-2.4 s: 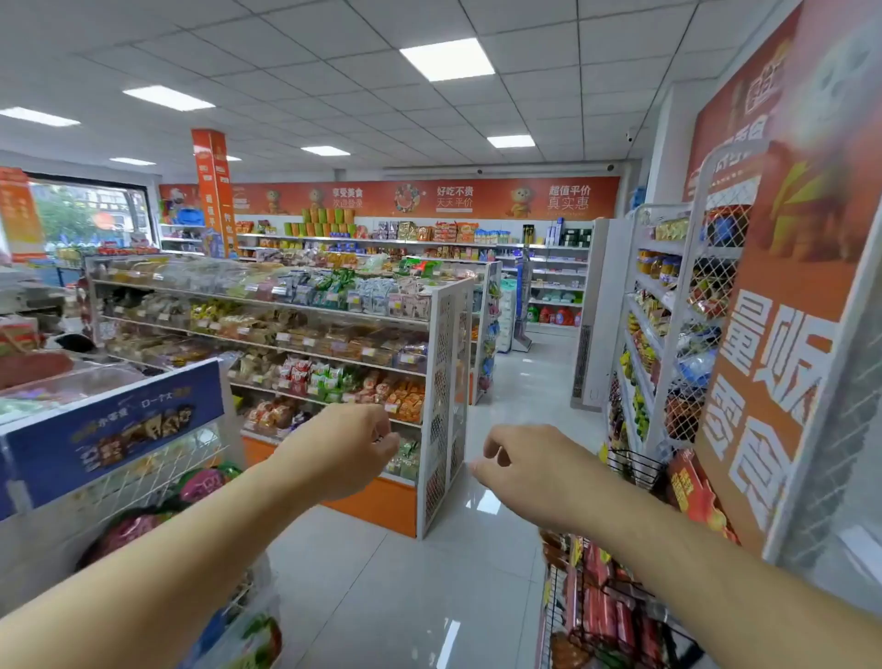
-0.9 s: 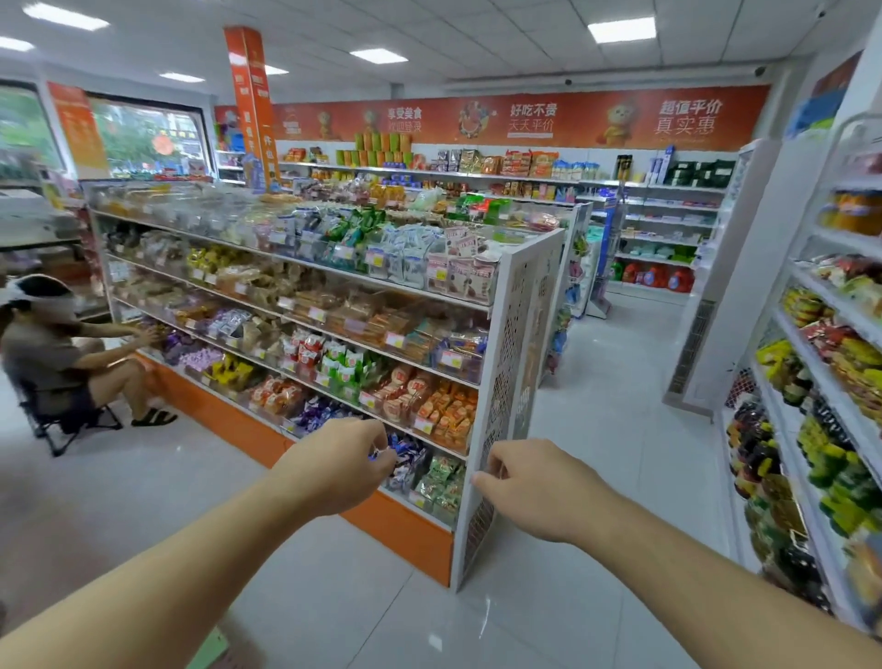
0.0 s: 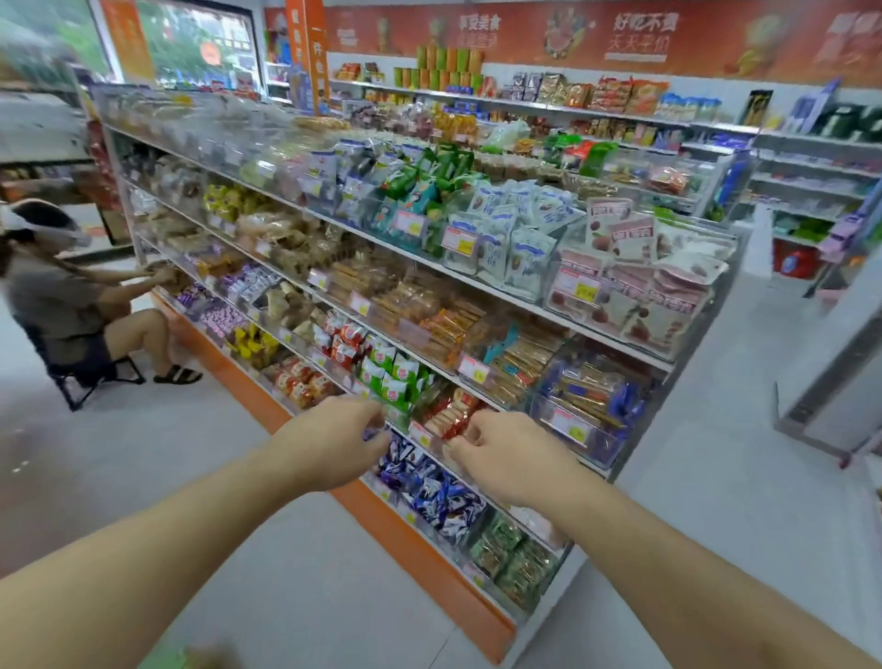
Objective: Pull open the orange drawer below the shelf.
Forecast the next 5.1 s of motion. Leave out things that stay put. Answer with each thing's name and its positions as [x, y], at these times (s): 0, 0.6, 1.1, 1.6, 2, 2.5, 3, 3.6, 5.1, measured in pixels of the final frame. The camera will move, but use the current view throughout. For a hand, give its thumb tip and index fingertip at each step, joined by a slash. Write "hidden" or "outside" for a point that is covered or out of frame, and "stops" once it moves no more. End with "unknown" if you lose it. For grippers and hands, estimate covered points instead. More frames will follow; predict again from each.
orange drawer: [420, 566] [420, 566] [420, 566] [420, 566] [420, 566] [420, 566] [420, 566] [420, 566] [366, 548]
left hand: [390, 430]/[379, 432] [331, 330]/[323, 333] [346, 338]/[348, 340] [351, 392]/[351, 397] [349, 456]/[357, 452] [339, 479]/[350, 470] [314, 510]/[328, 496] [358, 501]/[361, 481] [309, 540]/[319, 538]
right hand: [455, 435]/[477, 456] [365, 330]/[385, 344] [372, 347]/[383, 358] [363, 402]/[370, 411] [359, 461]/[366, 461] [354, 491]/[364, 483] [339, 526]/[347, 520] [379, 515]/[401, 522] [324, 561]/[327, 556]

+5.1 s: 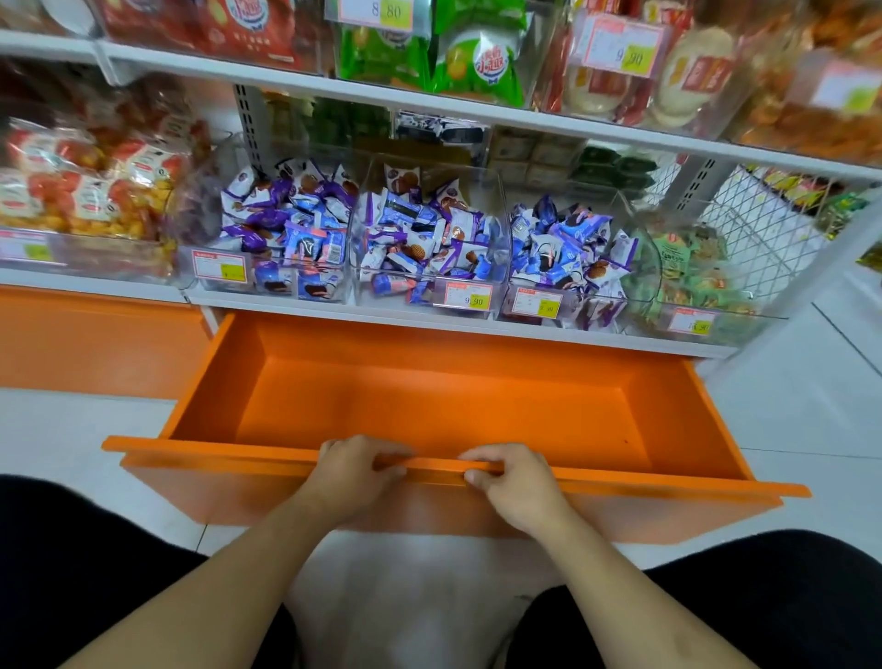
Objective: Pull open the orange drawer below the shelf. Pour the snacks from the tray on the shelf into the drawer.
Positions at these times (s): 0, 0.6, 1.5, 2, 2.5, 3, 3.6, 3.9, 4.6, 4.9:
orange drawer: [448, 421] [447, 433] [445, 497] stops
pair of purple and white snack packets: hidden hidden hidden [387, 235] [395, 220] [425, 236] [463, 316] [481, 346] [559, 416] [563, 416]
pair of blue and white snack packets: hidden hidden hidden [379, 200] [386, 184] [421, 184] [515, 296] [540, 338] [605, 367] [582, 359]
left hand: [404, 459]/[415, 442] [403, 488]/[414, 470] [368, 245]/[356, 187] [363, 242]/[354, 184] [364, 238]/[354, 186] [421, 232]/[414, 190] [467, 311]/[472, 296] [490, 343]/[486, 328] [561, 415]/[546, 395] [556, 382]/[560, 384]
right hand: [465, 468]/[459, 458] [466, 497]/[458, 486] [372, 233]/[390, 173] [375, 254]/[376, 203] [398, 238]/[395, 210] [423, 262]/[427, 212] [494, 327]/[494, 301] [526, 359]/[528, 344] [598, 394]/[599, 383] [573, 386]/[574, 374]

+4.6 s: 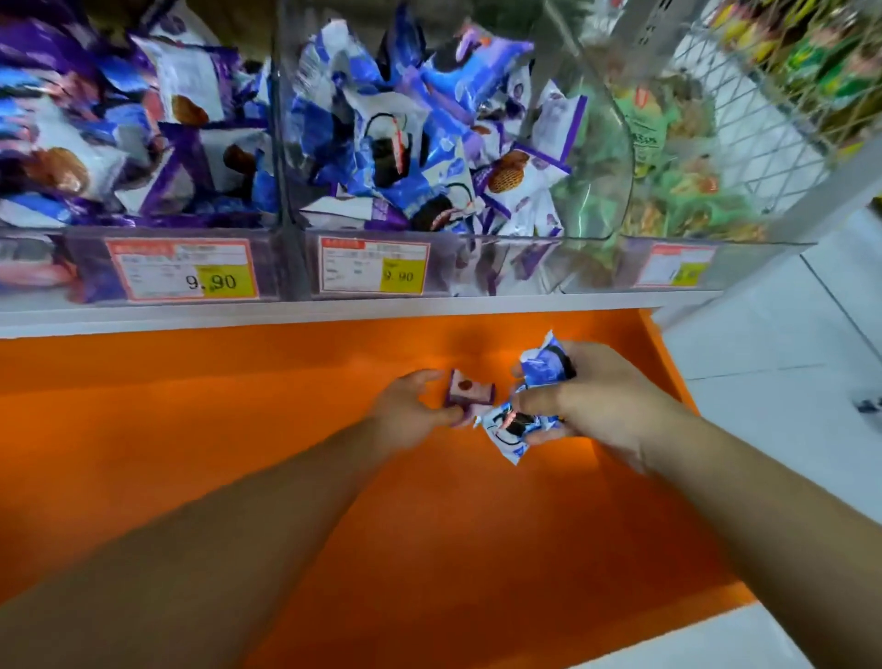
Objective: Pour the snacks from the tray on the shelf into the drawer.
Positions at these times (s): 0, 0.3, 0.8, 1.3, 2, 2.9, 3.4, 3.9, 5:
pair of blue and white snack packets: [526, 397] [481, 397] [128, 475] outside outside stops
bunch of purple and white snack packets: hidden hidden hidden hidden hidden [100, 119] outside [154, 339] [177, 467]
left hand: [465, 415]/[445, 377] [439, 407]/[452, 398] [65, 490]/[80, 454] outside outside outside outside outside [42, 507]/[89, 430]
right hand: [517, 407]/[518, 381] [471, 408]/[474, 378] [110, 530]/[132, 463] outside outside [95, 183]/[140, 139] outside [54, 283]/[134, 261] [126, 443]/[189, 426]

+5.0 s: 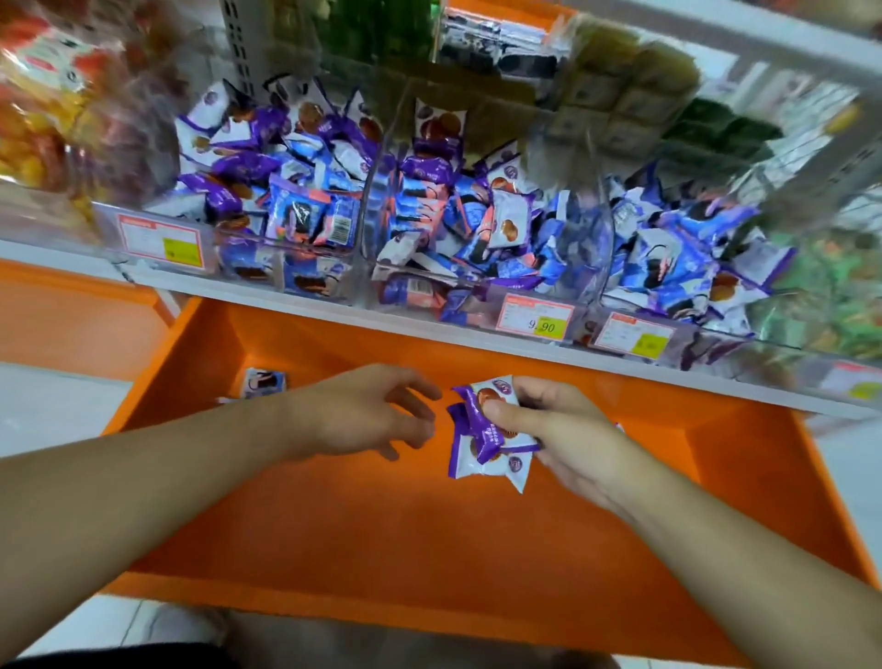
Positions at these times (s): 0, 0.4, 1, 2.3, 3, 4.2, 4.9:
blue snack packet: [293, 387] [256, 410] stops
bunch of purple and white snack packets: [492, 432] [620, 467] [626, 482] hidden hidden [622, 525] [622, 525]
bunch of blue and pink snack packets: hidden hidden hidden hidden [483, 211] [458, 359] [431, 416]
bunch of purple and white snack packets: hidden hidden hidden hidden [486, 182] [586, 391] [564, 459]
left hand: [433, 433]/[445, 397] [486, 431]/[504, 403] [477, 422]/[503, 402] [367, 249]/[359, 138] [367, 251]/[356, 141] [476, 396]/[496, 320] [443, 443]/[442, 391]
right hand: [485, 408]/[486, 410] [610, 448]/[617, 456] [652, 477]/[651, 455] [450, 254]/[474, 149] [460, 227]/[475, 180] [542, 361]/[537, 318] [538, 442]/[532, 419]

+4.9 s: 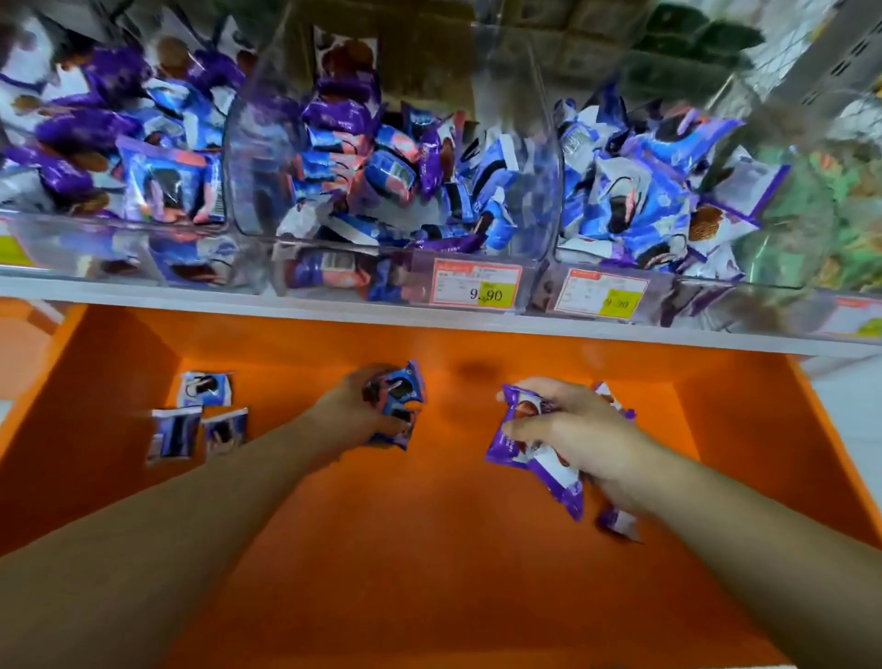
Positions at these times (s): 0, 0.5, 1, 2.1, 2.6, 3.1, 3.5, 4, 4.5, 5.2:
bunch of purple and white snack packets: [535, 448] [550, 449] [535, 429] [536, 406] [559, 421] [585, 437] stops
stack of blue and pink snack packets: [328, 166] [328, 166] [328, 166] [328, 166] [328, 166] [328, 166] [336, 157] [364, 184] [377, 149] [444, 421]
left hand: [403, 438]/[400, 377] [340, 454]/[362, 406] [333, 465]/[352, 410] [384, 423]/[411, 375] [375, 413]/[413, 350] [305, 257]/[322, 143] [250, 231]/[244, 87] [230, 225]/[243, 90] [235, 234]/[251, 106] [225, 273]/[245, 145]
right hand: [506, 429]/[498, 402] [524, 427]/[525, 409] [547, 459]/[533, 406] [519, 461]/[501, 415] [518, 438]/[487, 378] [454, 268]/[424, 186] [291, 190]/[304, 103] [333, 216]/[349, 146] [336, 204]/[338, 88] [420, 490]/[429, 418]

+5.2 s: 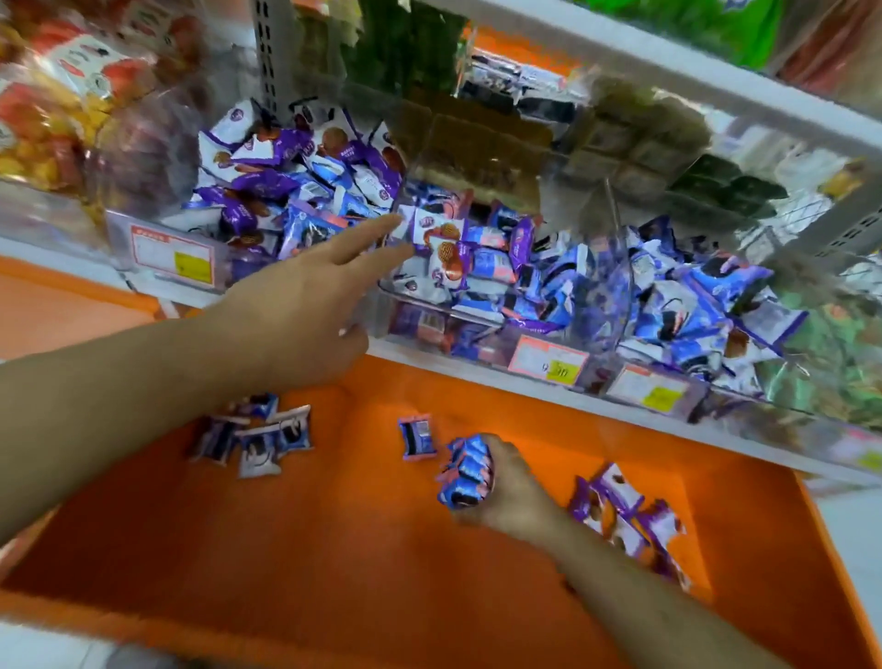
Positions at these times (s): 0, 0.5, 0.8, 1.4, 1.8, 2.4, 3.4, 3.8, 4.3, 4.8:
handful of blue and white snack packets: hidden hidden [423, 269] [425, 281] [441, 271] [536, 302] [603, 409] [592, 412] [621, 424] [654, 500]
left hand: [366, 318]/[411, 232] [373, 297]/[408, 202] [373, 291]/[407, 184] [363, 288]/[403, 191] [361, 285]/[402, 188] [540, 306]/[549, 144] [610, 402]/[606, 348] [566, 433]/[580, 359] [566, 430]/[575, 375] [599, 512]/[628, 458]
right hand: [453, 532]/[466, 466] [441, 479]/[445, 423] [470, 304]/[458, 264] [408, 325]/[416, 248] [424, 302]/[430, 251] [498, 356]/[492, 279] [578, 451]/[604, 365] [600, 438]/[611, 369] [643, 451]/[645, 375] [703, 542]/[673, 487]

